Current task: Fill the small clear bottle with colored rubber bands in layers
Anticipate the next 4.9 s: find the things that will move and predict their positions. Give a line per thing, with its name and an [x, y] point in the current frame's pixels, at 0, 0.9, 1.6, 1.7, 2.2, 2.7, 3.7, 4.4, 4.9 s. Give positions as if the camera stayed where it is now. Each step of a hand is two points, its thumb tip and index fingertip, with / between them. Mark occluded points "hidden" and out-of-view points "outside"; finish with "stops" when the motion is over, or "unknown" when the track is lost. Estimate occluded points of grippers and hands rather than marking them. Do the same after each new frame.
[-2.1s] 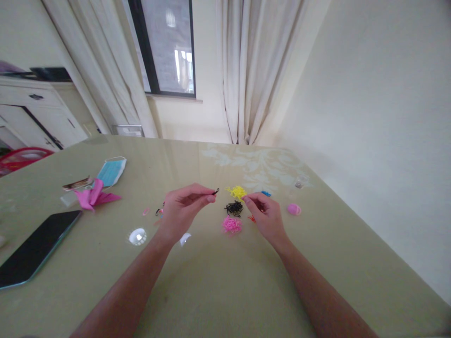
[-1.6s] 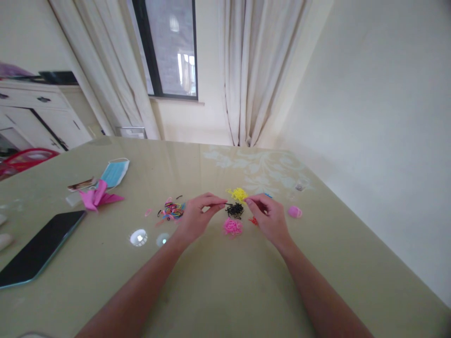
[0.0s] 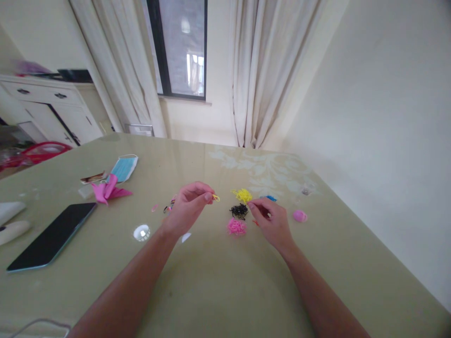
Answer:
yellow rubber band: [216, 198] [236, 191] hidden hidden hidden hidden hidden hidden hidden
yellow rubber band: hidden hidden hidden hidden hidden [214, 190] [240, 190] hidden hidden
black rubber band: hidden hidden hidden hidden hidden hidden hidden [202, 205] [235, 215]
left hand: [215, 195]/[211, 196] [235, 189]/[235, 189] [196, 204]/[195, 208] [196, 202]/[196, 206] [206, 195]/[204, 198] [211, 193]/[209, 192] [240, 189]/[239, 189] [198, 205]/[198, 209] [233, 215]/[233, 218]
right hand: [251, 204]/[249, 209] [251, 203]/[248, 206] [248, 206]/[245, 210] [247, 207]/[245, 210] [247, 207]/[244, 210] [246, 208]/[243, 212] [254, 199]/[264, 216] [255, 200]/[268, 217] [238, 215]/[236, 214]

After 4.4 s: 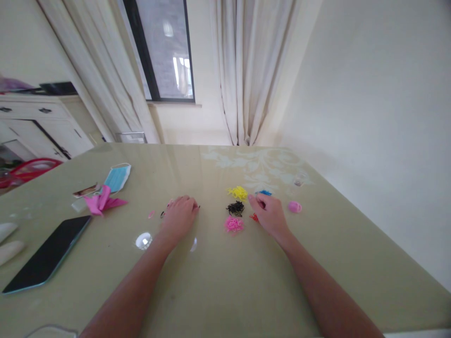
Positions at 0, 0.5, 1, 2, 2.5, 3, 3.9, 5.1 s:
black rubber band: [199, 207] [230, 212] [243, 204] [238, 204] hidden hidden hidden hidden
blue rubber band: hidden hidden hidden hidden hidden [200, 194] [233, 213] [261, 193]
left hand: [194, 206]/[196, 210] [228, 213]/[229, 216] [212, 204]/[213, 204] [187, 197]/[187, 199] [187, 195]/[186, 196] [201, 193]/[199, 196] [228, 207]/[228, 216] [181, 202]/[181, 206]
right hand: [250, 195]/[263, 211] [233, 212]/[232, 211] [245, 204]/[244, 203] [241, 205]/[237, 205] [241, 204]/[238, 205] [239, 205]/[236, 206] [238, 211]/[236, 223] [264, 194]/[262, 195]

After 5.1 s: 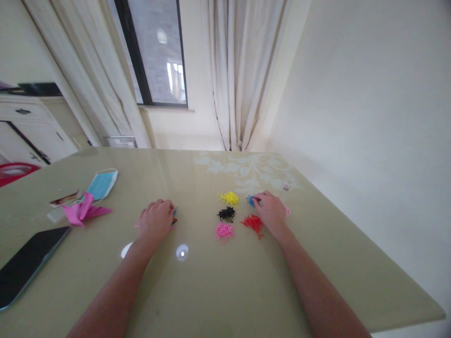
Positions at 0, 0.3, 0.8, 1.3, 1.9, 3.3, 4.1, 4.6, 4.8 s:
yellow rubber band: hidden hidden [185, 197] [220, 216] [222, 220] [232, 200] hidden hidden hidden
black rubber band: hidden hidden hidden hidden hidden hidden [214, 216] [220, 211] [237, 196]
left hand: [171, 208]/[171, 213] [169, 203]/[170, 206] [186, 195]/[184, 196] [215, 217]/[219, 215] [219, 219]/[216, 211] [180, 198]/[181, 199] [211, 215]/[212, 214] [208, 210]/[212, 213] [180, 205]/[185, 201]
right hand: [255, 199]/[253, 200] [254, 199]/[251, 200] [245, 200]/[242, 202] [222, 219]/[219, 217] [227, 220]/[224, 218] [236, 201]/[233, 203] [219, 219]/[214, 217] [226, 214]/[220, 215] [243, 200]/[235, 206]

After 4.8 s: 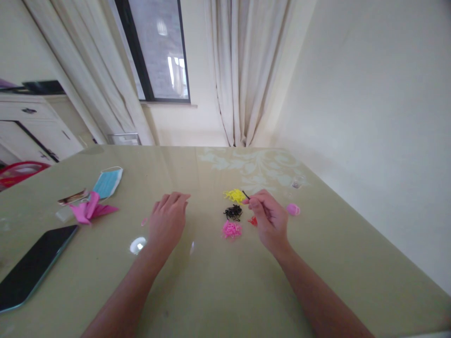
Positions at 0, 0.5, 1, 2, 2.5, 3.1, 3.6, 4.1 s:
black rubber band: [245, 194] [236, 202] [231, 210] hidden hidden hidden hidden hidden
blue rubber band: hidden hidden hidden [218, 211] [218, 214] [222, 214] [230, 214] [239, 211]
left hand: [185, 203]/[191, 199] [176, 208]/[178, 214] [176, 203]/[175, 204] [219, 210]/[215, 211] [222, 211]/[218, 212] [220, 212]/[220, 214] [192, 209]/[193, 208] [181, 212]/[181, 215]
right hand: [252, 200]/[243, 205] [239, 202]/[235, 204] [233, 210]/[232, 212] [221, 221]/[218, 214] [221, 222]/[219, 216] [227, 216]/[221, 216] [235, 208]/[229, 218] [242, 203]/[240, 217]

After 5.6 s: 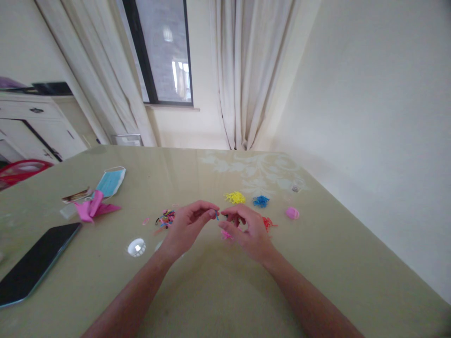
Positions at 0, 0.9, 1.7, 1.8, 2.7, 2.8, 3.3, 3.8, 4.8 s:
blue rubber band: [217, 216] [223, 216] [222, 216] [221, 214] [255, 195] [255, 197] hidden hidden hidden
yellow rubber band: hidden hidden hidden hidden hidden hidden hidden [210, 206] [221, 214]
left hand: [217, 210]/[218, 211] [219, 216]/[220, 216] [218, 212]/[218, 215] [217, 212]/[217, 215] [181, 212]/[182, 212] [180, 212]/[183, 209] [180, 210]/[183, 212] [212, 209]/[208, 205] [219, 212]/[218, 216]
right hand: [220, 219]/[221, 214] [221, 218]/[222, 221] [226, 213]/[223, 223] [226, 213]/[223, 225] [259, 198]/[258, 201] [258, 199]/[258, 203] [260, 200]/[260, 203] [233, 208]/[233, 208] [225, 216]/[222, 222]

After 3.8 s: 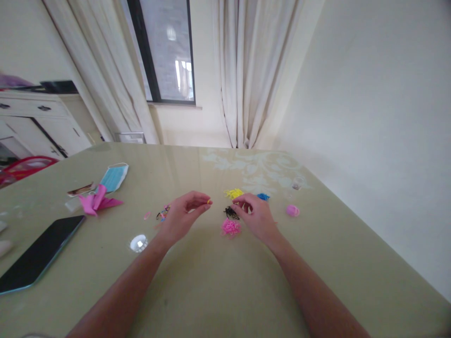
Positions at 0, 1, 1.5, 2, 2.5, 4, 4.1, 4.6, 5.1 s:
yellow rubber band: [210, 202] [220, 209] [222, 209] [222, 213] [222, 212] [227, 204] [236, 200] [240, 197] hidden
left hand: [212, 205]/[208, 200] [219, 207]/[218, 212] [221, 212]/[220, 211] [221, 209]/[220, 214] [219, 208]/[218, 212] [204, 196]/[209, 199] [191, 197]/[195, 198] [172, 200]/[176, 199] [173, 197]/[177, 196]
right hand: [232, 204]/[233, 204] [224, 211]/[221, 217] [226, 211]/[225, 219] [227, 211]/[224, 222] [227, 213]/[226, 222] [233, 206]/[232, 214] [238, 200]/[237, 205] [243, 198]/[242, 200] [243, 194]/[239, 194]

